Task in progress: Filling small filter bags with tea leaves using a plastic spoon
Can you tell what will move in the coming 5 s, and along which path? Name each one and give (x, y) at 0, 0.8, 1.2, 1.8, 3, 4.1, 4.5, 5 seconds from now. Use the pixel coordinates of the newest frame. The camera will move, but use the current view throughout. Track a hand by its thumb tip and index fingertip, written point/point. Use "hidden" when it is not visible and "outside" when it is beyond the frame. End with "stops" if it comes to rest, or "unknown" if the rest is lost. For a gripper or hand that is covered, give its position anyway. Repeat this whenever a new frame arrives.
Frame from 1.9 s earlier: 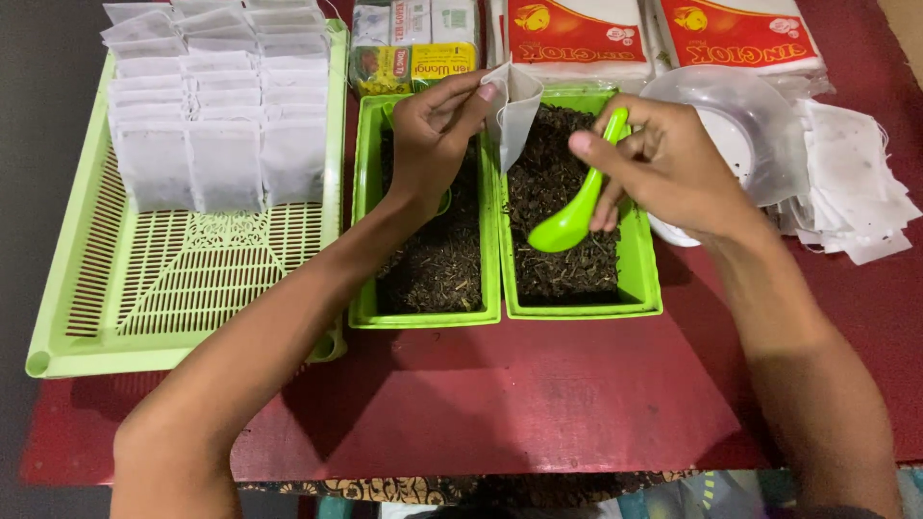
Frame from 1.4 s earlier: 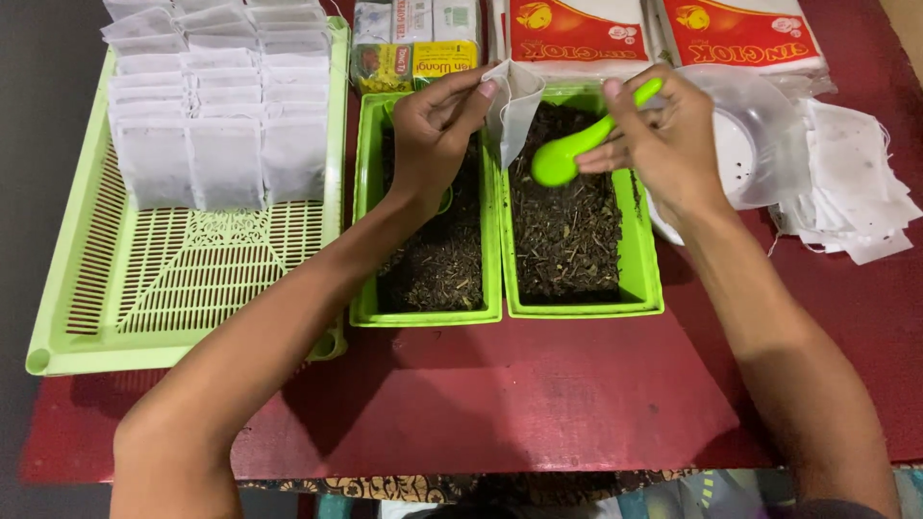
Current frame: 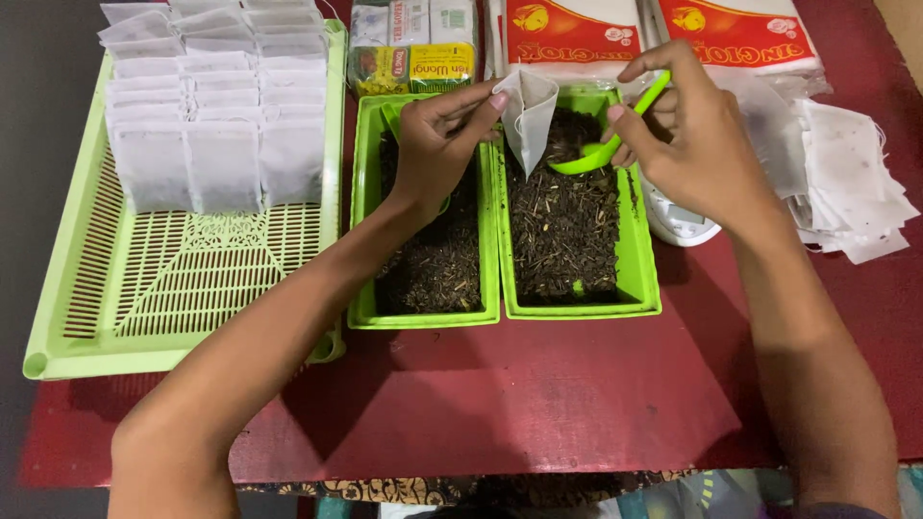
green plastic spoon: (607, 147) (607, 141) (596, 201) (600, 166) (585, 177) (572, 181) (565, 191) (600, 165)
left hand: (502, 105)/(504, 77) (505, 107)/(504, 80) (504, 107)/(503, 80) (498, 103)/(502, 83) (502, 106)/(508, 90) (501, 109)/(508, 95) stops
right hand: (612, 113)/(626, 84) (620, 150)/(613, 131) (604, 200)/(604, 184) (616, 151)/(613, 133) (601, 173)/(590, 167) (582, 158)/(584, 152) (573, 172)/(572, 161) (620, 143)/(622, 125)

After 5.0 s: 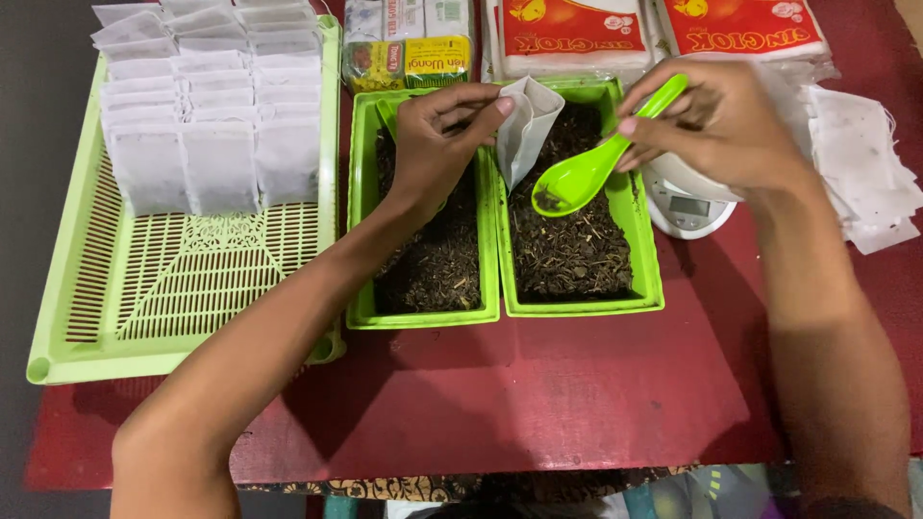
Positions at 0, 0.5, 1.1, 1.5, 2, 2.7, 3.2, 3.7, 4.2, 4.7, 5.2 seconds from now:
green plastic spoon: (598, 159) (660, 64) (608, 65) (600, 183) (578, 194) stops
white filter bag: (528, 128) (533, 135) (532, 130) (521, 120) (554, 90) (569, 96) (556, 109) (541, 130) (564, 93) (559, 103) (555, 117)
left hand: (507, 104)/(508, 94) (518, 114)/(519, 98) (512, 107)/(515, 93) (499, 97)/(518, 78) (495, 90)/(530, 78) (527, 124)/(538, 115) (531, 126)/(538, 119) (532, 135)/(521, 122) (522, 118)/(534, 102) (521, 121)/(527, 102) (528, 128)/(529, 123)
right hand: (620, 136)/(621, 117) (696, 29)/(716, 37) (641, 77)/(635, 89) (607, 145)/(594, 96) (575, 110)/(583, 119) (584, 94)/(581, 72) (568, 117)/(556, 107) (573, 115)/(597, 98) (562, 125)/(553, 104) (600, 82)/(602, 101) (573, 113)/(596, 107)

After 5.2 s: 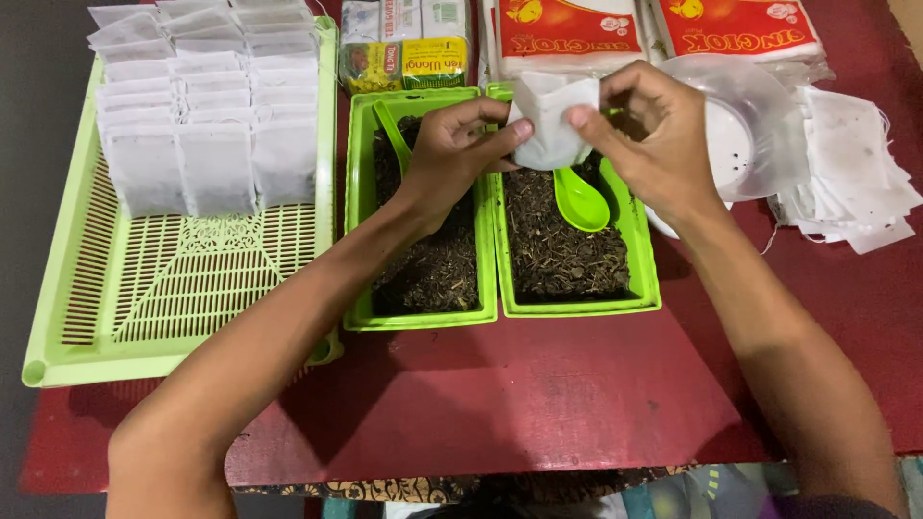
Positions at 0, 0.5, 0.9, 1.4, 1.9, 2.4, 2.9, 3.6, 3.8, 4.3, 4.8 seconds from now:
white filter bag: (552, 120) (558, 128) (554, 114) (545, 93) (553, 122) (540, 145) (558, 103) (544, 117) (544, 124) (549, 120) (529, 92)
left hand: (525, 131)/(526, 125) (526, 132)/(533, 128) (519, 118)/(530, 111) (518, 123)/(522, 107) (535, 143)/(519, 122) (532, 146)/(528, 133) (527, 134)/(528, 109) (515, 126)/(516, 104) (515, 122)/(526, 101) (512, 122)/(505, 107) (494, 102)/(490, 80)
right hand: (570, 115)/(593, 109) (540, 171)/(550, 151) (538, 174)/(527, 131) (589, 103)/(576, 97) (562, 124)/(587, 118) (551, 150)/(549, 130) (584, 102)/(596, 94) (574, 125)/(581, 100) (567, 121)/(581, 108) (591, 95)/(597, 91) (554, 134)/(557, 114)

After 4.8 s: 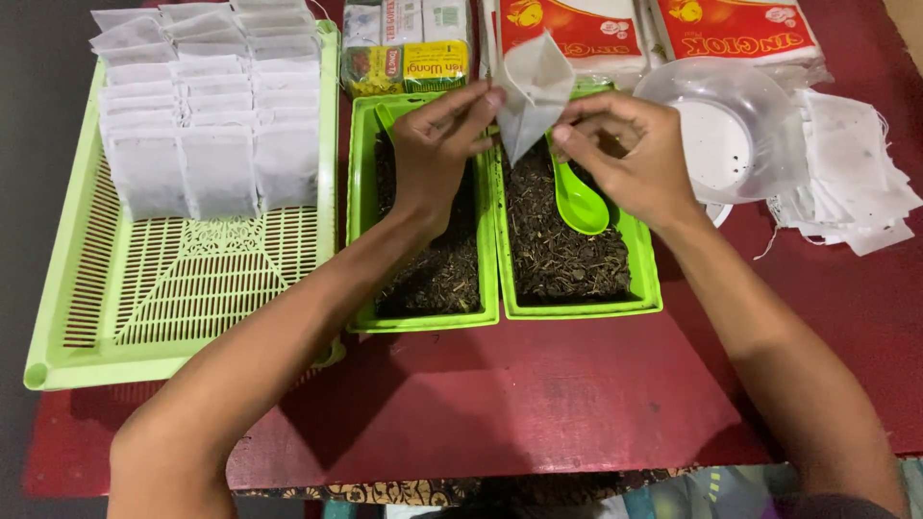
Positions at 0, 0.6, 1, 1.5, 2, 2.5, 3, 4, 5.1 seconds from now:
white filter bag: (531, 95) (547, 136) (539, 140) (558, 152) (552, 110) (536, 112) (552, 85) (546, 106) (554, 113)
left hand: (495, 105)/(492, 84) (525, 139)/(524, 124) (531, 147)/(528, 113) (541, 156)/(541, 139) (535, 142)/(520, 115) (510, 109)/(516, 112) (475, 76)/(475, 88) (525, 133)/(526, 119) (535, 131)/(534, 125)
right hand: (556, 137)/(558, 117) (560, 153)/(543, 150) (557, 153)/(566, 119) (545, 167)/(553, 114) (567, 126)/(575, 121) (555, 127)/(579, 125) (566, 127)/(590, 113) (567, 118)/(574, 125) (562, 116)/(551, 154)

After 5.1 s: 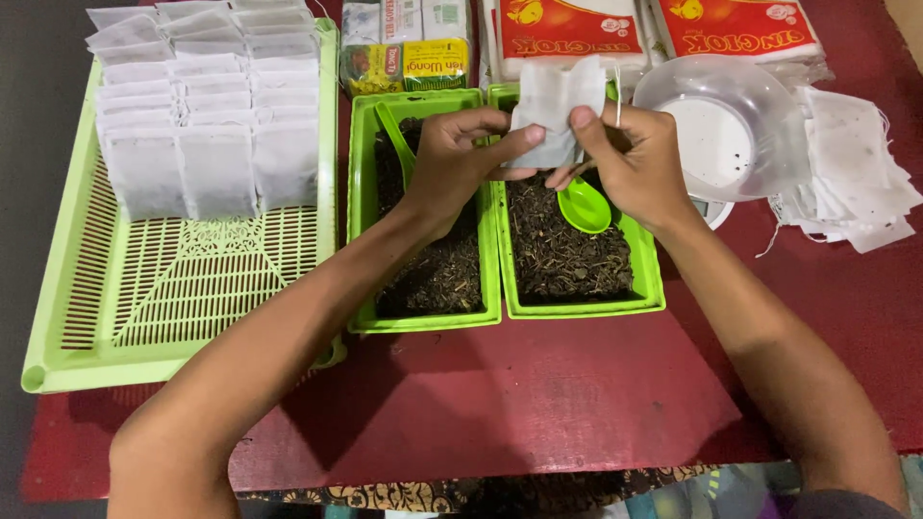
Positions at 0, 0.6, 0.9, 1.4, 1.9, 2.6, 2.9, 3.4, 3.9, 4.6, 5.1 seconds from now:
white filter bag: (557, 111) (540, 125) (552, 99) (556, 112) (558, 148) (563, 121) (557, 121) (539, 108) (555, 119) (549, 122) (557, 106)
left hand: (538, 129)/(536, 124) (526, 137)/(519, 106) (523, 104)/(528, 109) (528, 122)/(535, 116) (531, 151)/(539, 127) (533, 132)/(534, 116) (544, 158)/(534, 120) (531, 135)/(521, 116) (542, 137)/(529, 130) (542, 137)/(529, 125) (547, 137)/(519, 101)
right hand: (565, 115)/(554, 153) (551, 156)/(546, 137) (582, 111)/(560, 110) (553, 144)/(543, 136) (554, 164)/(538, 140) (559, 142)/(548, 131) (557, 140)/(551, 139) (548, 150)/(542, 121) (558, 136)/(566, 116) (552, 149)/(553, 126) (566, 125)/(560, 109)

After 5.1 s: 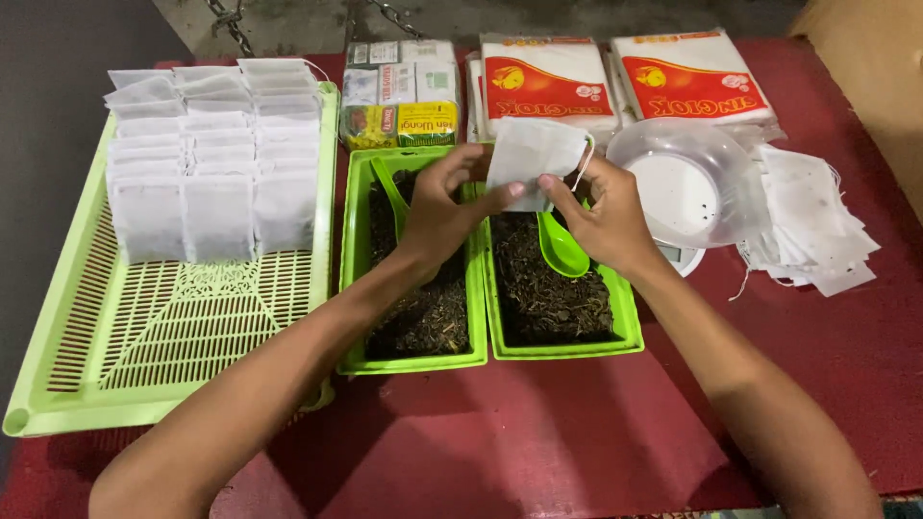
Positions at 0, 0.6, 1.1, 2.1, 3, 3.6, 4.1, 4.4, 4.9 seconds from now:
white filter bag: (535, 161) (513, 171) (519, 168) (533, 183) (515, 186) (515, 191) (519, 177) (521, 178) (536, 171)
left hand: (525, 189)/(501, 157) (517, 187)/(513, 172) (530, 189)/(523, 168) (519, 187)/(511, 180) (497, 182)/(502, 176) (498, 181)/(504, 180) (505, 182)/(511, 177) (504, 181)/(508, 181) (499, 169)/(483, 155)
right hand: (544, 178)/(538, 164) (535, 188)/(531, 175) (539, 186)/(544, 190) (525, 200)/(558, 202) (529, 195)/(538, 184) (552, 209)/(538, 157) (542, 205)/(529, 168) (546, 196)/(539, 153) (544, 186)/(556, 182)

